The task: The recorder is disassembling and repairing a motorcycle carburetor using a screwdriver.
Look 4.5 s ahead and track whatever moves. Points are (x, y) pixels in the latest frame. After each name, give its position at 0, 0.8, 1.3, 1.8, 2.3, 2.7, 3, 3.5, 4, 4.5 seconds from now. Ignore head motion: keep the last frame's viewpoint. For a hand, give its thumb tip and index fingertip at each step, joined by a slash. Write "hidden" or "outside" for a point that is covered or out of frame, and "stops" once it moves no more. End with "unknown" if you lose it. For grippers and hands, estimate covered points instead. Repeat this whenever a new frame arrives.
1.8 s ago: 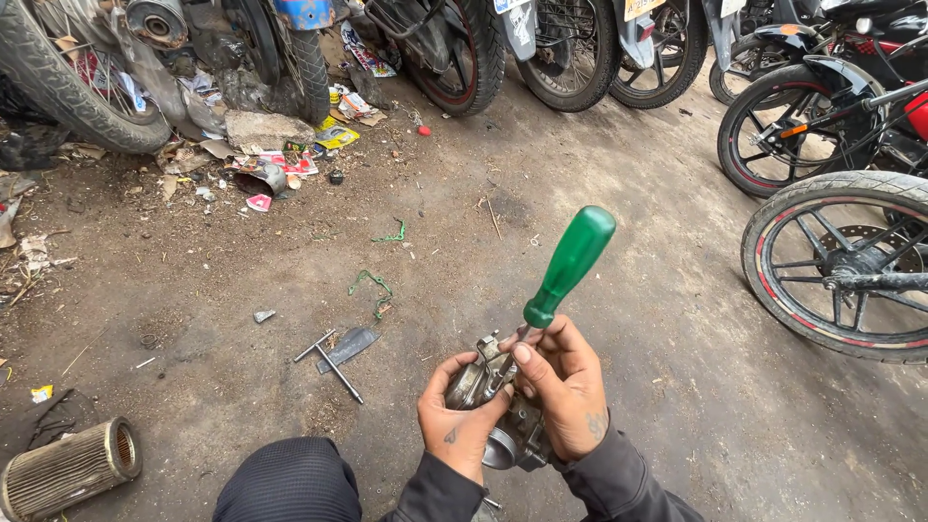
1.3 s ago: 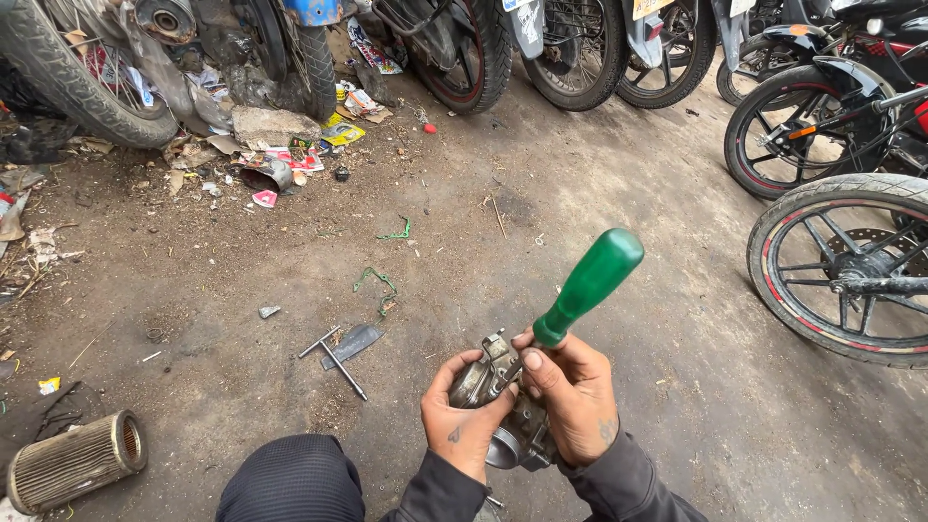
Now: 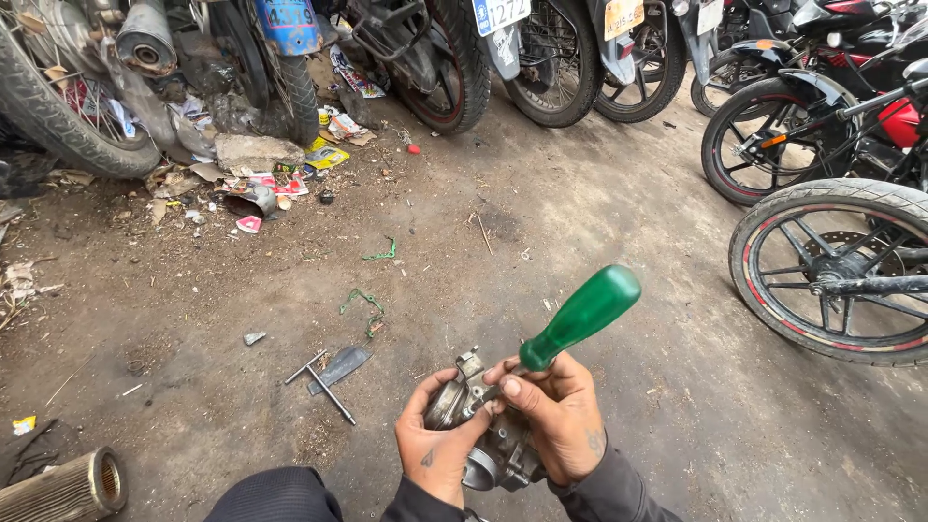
green-handled screwdriver: (566, 329) (538, 310) (531, 325) (563, 333) (558, 332) (566, 328) (585, 329) (590, 305) (614, 300) (601, 305)
metal carburetor: (484, 425) (477, 424) (474, 430) (482, 424) (487, 427) (489, 429) (491, 428) (494, 425) (504, 433) (507, 435)
left hand: (490, 408)/(461, 374) (485, 408)/(454, 376) (483, 412)/(454, 379) (483, 409)/(453, 375) (491, 411)/(462, 377) (494, 410)/(465, 377) (494, 411)/(466, 378) (491, 408)/(463, 374) (502, 412)/(477, 378) (505, 414)/(481, 379)
right hand: (513, 380)/(514, 359) (505, 377)/(486, 350) (503, 386)/(481, 350) (513, 380)/(494, 347) (506, 383)/(498, 364) (505, 377)/(510, 364) (518, 372)/(518, 360) (547, 357)/(538, 348) (569, 339)/(560, 329) (560, 345)/(551, 334)

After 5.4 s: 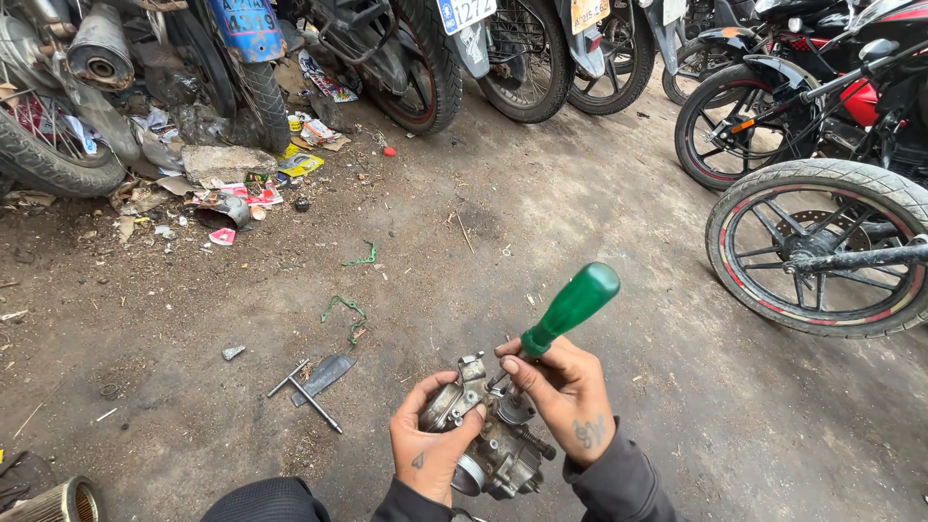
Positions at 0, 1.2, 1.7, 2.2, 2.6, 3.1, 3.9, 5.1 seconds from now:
green-handled screwdriver: (557, 322) (556, 317) (550, 310) (530, 310) (530, 305) (528, 310) (528, 308) (475, 361)
metal carburetor: (484, 431) (482, 427) (481, 428) (471, 424) (466, 418) (467, 421) (469, 424) (471, 433)
left hand: (483, 411)/(460, 378) (479, 407)/(455, 376) (479, 409)/(456, 377) (469, 410)/(444, 375) stops
right hand: (509, 366)/(508, 353) (512, 357)/(506, 343) (514, 357)/(516, 335) (517, 356)/(506, 339) (507, 354)/(513, 328) (511, 355)/(500, 340) (512, 352)/(504, 334) (500, 379)/(492, 351)

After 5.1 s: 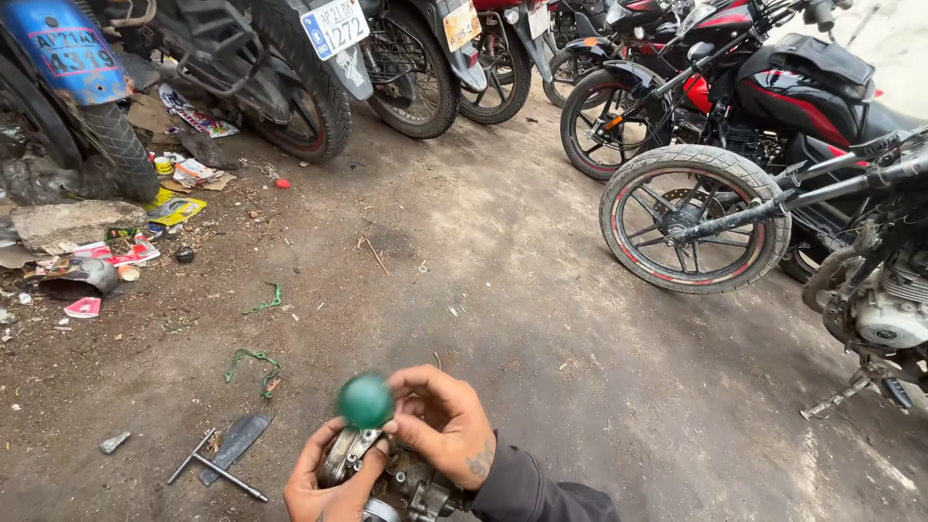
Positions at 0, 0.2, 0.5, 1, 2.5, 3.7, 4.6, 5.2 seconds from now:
green-handled screwdriver: (367, 405) (298, 459) (404, 357) (468, 318) (442, 330) (453, 324) (444, 327) (445, 325)
metal carburetor: (392, 473) (384, 474) (385, 464) (399, 468) (397, 463) (383, 457) (382, 456) (391, 456)
right hand: (395, 418)/(385, 389) (371, 440)/(362, 412) (401, 401)/(393, 385) (442, 363)/(432, 352) (422, 379)/(416, 367) (423, 374)/(403, 368) (413, 377)/(406, 364) (416, 373)/(417, 357)

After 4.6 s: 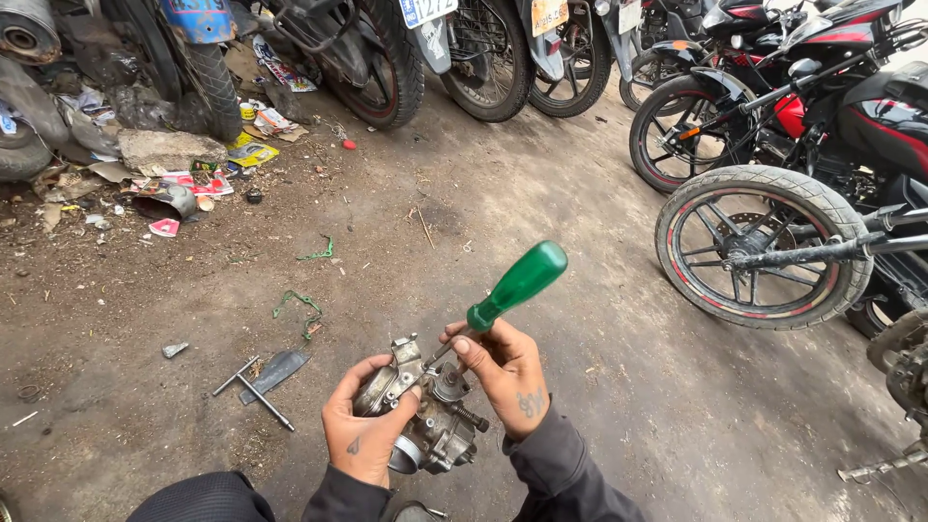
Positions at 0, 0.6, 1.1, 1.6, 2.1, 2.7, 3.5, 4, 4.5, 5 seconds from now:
metal carburetor: (418, 410) (425, 412) (427, 411) (426, 413) (429, 413) (429, 412) (435, 416) stops
left hand: (416, 392)/(393, 360) (423, 395)/(400, 363) (424, 393)/(401, 363) (423, 393)/(400, 362) (426, 394)/(404, 364) (426, 394)/(403, 363) (432, 396)/(409, 365) stops

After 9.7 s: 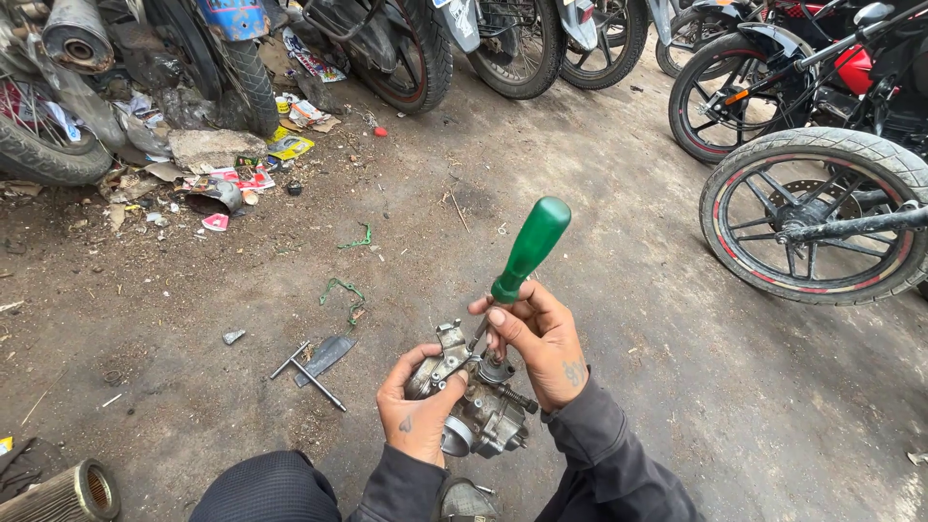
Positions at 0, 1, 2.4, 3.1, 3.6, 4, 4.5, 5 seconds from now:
green-handled screwdriver: (519, 271) (524, 268) (505, 267) (516, 272) (520, 271) (531, 271) (525, 265) (545, 271)
right hand: (496, 315)/(492, 299) (500, 311)/(494, 298) (496, 320)/(485, 299) (507, 315)/(486, 303) (499, 318)/(486, 303) (506, 310)/(501, 295) (511, 309)/(506, 291) (512, 305)/(520, 297)

